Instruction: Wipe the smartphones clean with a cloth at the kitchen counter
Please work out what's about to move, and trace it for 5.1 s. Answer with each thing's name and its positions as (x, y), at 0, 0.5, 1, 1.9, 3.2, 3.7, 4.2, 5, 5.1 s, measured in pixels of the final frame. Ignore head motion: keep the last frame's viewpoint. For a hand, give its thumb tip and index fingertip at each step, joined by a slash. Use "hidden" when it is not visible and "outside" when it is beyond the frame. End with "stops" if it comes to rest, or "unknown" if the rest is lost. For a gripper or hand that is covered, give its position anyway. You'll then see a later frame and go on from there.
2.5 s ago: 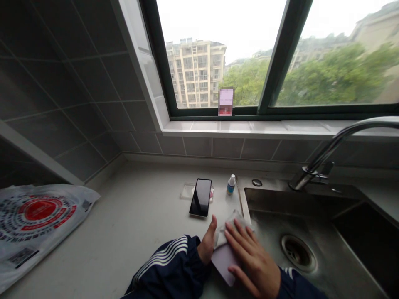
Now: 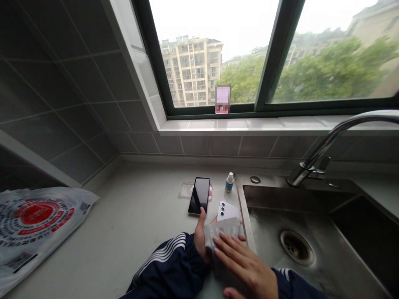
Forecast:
lavender smartphone: (226, 226) (221, 224) (223, 226) (222, 229) (227, 243) (229, 249) (230, 253) (231, 236) (231, 235)
grey cleaning cloth: (222, 239) (226, 233) (229, 237) (229, 233) (232, 232) (235, 229) (236, 229) (227, 238) (227, 238)
left hand: (203, 207)/(236, 214) (201, 207)/(231, 208) (203, 207)/(234, 209) (207, 207)/(233, 208) (213, 213)/(237, 214) (218, 220)/(239, 219) (222, 224)/(242, 222) unknown
right hand: (226, 290)/(216, 252) (234, 263)/(224, 255) (230, 261)/(221, 236) (233, 256)/(222, 236) (235, 251)/(223, 234) (238, 244)/(230, 223) (240, 241)/(234, 218) (225, 275)/(215, 250) (226, 273)/(215, 249)

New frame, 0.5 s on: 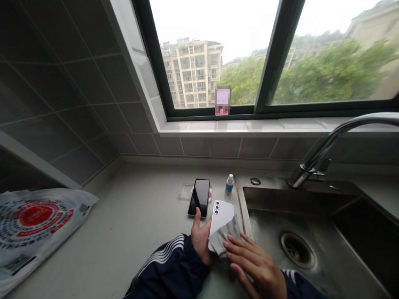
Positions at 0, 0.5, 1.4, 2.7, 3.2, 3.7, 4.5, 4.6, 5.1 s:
lavender smartphone: (221, 226) (223, 229) (222, 232) (227, 246) (228, 252) (230, 256) (231, 239) (231, 237) (227, 249)
grey cleaning cloth: (226, 236) (229, 239) (229, 235) (232, 234) (235, 231) (236, 231) (227, 241) (227, 241) (233, 230)
left hand: (201, 209)/(231, 210) (203, 209)/(234, 211) (206, 209)/(233, 210) (213, 215)/(237, 216) (218, 222)/(239, 222) (222, 226)/(242, 225) unknown
right hand: (234, 266)/(224, 258) (230, 264)/(221, 239) (233, 259)/(222, 238) (234, 253)/(223, 237) (238, 247)/(230, 226) (240, 244)/(234, 220) (225, 278)/(214, 253) (226, 276)/(215, 252) (237, 246)/(229, 225)

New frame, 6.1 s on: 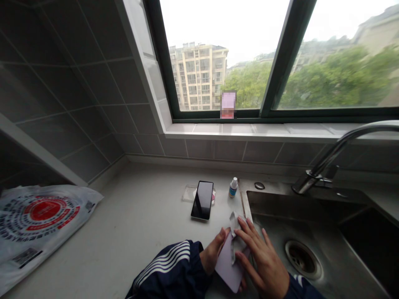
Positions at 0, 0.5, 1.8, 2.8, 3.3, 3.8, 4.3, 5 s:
lavender smartphone: (234, 258) (234, 260) (232, 259) (232, 258) (232, 257) (234, 253) (232, 261) (229, 237)
grey cleaning cloth: (239, 235) (239, 236) (237, 237) (237, 246) (235, 248) (232, 249) (239, 238) (225, 245)
left hand: (225, 227)/(245, 226) (226, 229)/(245, 225) (225, 228)/(242, 224) (220, 226)/(244, 229) (222, 226)/(245, 230) (219, 223)/(244, 231) (218, 224)/(244, 223) (208, 215)/(235, 218)
right hand: (240, 252)/(233, 230) (239, 253)/(233, 230) (238, 256)/(234, 229) (233, 270)/(226, 239) (231, 274)/(224, 242) (228, 294)/(220, 250) (240, 254)/(235, 228) (225, 298)/(215, 263)

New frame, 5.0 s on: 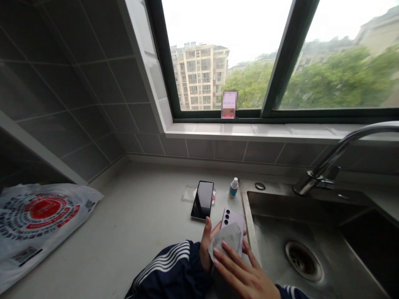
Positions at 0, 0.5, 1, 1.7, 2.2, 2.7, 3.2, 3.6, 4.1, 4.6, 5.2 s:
lavender smartphone: (229, 238) (235, 257) (231, 256) (238, 272) (235, 264) (204, 208) (183, 190) (187, 190) (187, 191) stops
grey cleaning cloth: (226, 246) (240, 240) (240, 235) (244, 241) (249, 238) (243, 240) (240, 248) (239, 249) stops
left hand: (208, 215)/(236, 218) (218, 227)/(242, 225) (215, 223)/(239, 220) (226, 233)/(257, 247) (218, 225)/(249, 232) (192, 199)/(210, 192) (184, 186)/(181, 177) (196, 192)/(189, 183) (196, 191)/(188, 183) (203, 198)/(198, 188) (214, 203)/(209, 190)
right hand: outside/(215, 264) (236, 265)/(230, 235) (244, 251)/(239, 226) (252, 245)/(244, 225) (255, 239)/(248, 225) (255, 240)/(248, 230) (250, 246)/(242, 237) (249, 248)/(241, 239) stops

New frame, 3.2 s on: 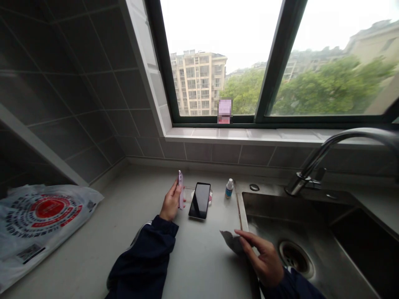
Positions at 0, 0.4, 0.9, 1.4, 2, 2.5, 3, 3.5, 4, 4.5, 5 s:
black smartphone with silver edges: (200, 201) (200, 201) (200, 201) (200, 201) (200, 201) (201, 200) (204, 199) (205, 201) (205, 202) (210, 204) (207, 217)
grey cleaning cloth: (233, 243) (232, 243) (231, 244) (230, 245) (231, 245) (230, 245) (230, 246) (229, 246) (230, 246) (230, 245) (239, 234)
left hand: (182, 187)/(179, 179) (193, 193)/(186, 184) (193, 191)/(186, 185) (200, 199)/(196, 189) (211, 203)/(206, 190) (210, 205)/(210, 192) (212, 207)/(212, 192) (211, 208)/(209, 190) (212, 209)/(208, 189) (213, 201)/(208, 189) (207, 207)/(213, 204)
right hand: (242, 241)/(235, 233) (241, 242)/(234, 234) (240, 243)/(233, 235) (240, 244)/(233, 236) (239, 244)/(232, 236) (239, 244)/(232, 237) (238, 244)/(231, 237) (238, 244)/(231, 237) (238, 245)/(231, 238) (239, 245)/(231, 237) (248, 226)/(243, 223)

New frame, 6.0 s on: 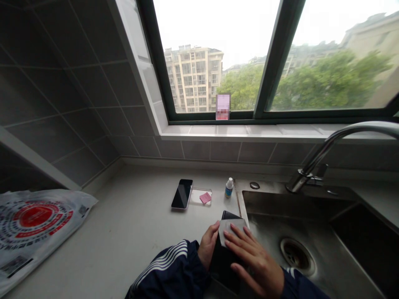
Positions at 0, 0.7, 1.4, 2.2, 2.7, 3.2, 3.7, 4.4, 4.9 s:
left hand: (220, 221)/(230, 223) (222, 222)/(237, 226) (219, 216)/(240, 220) (220, 217)/(242, 225) (220, 217)/(240, 226) (220, 217)/(242, 227) stops
right hand: (235, 265)/(224, 244) (236, 255)/(228, 232) (231, 264)/(224, 237) unknown

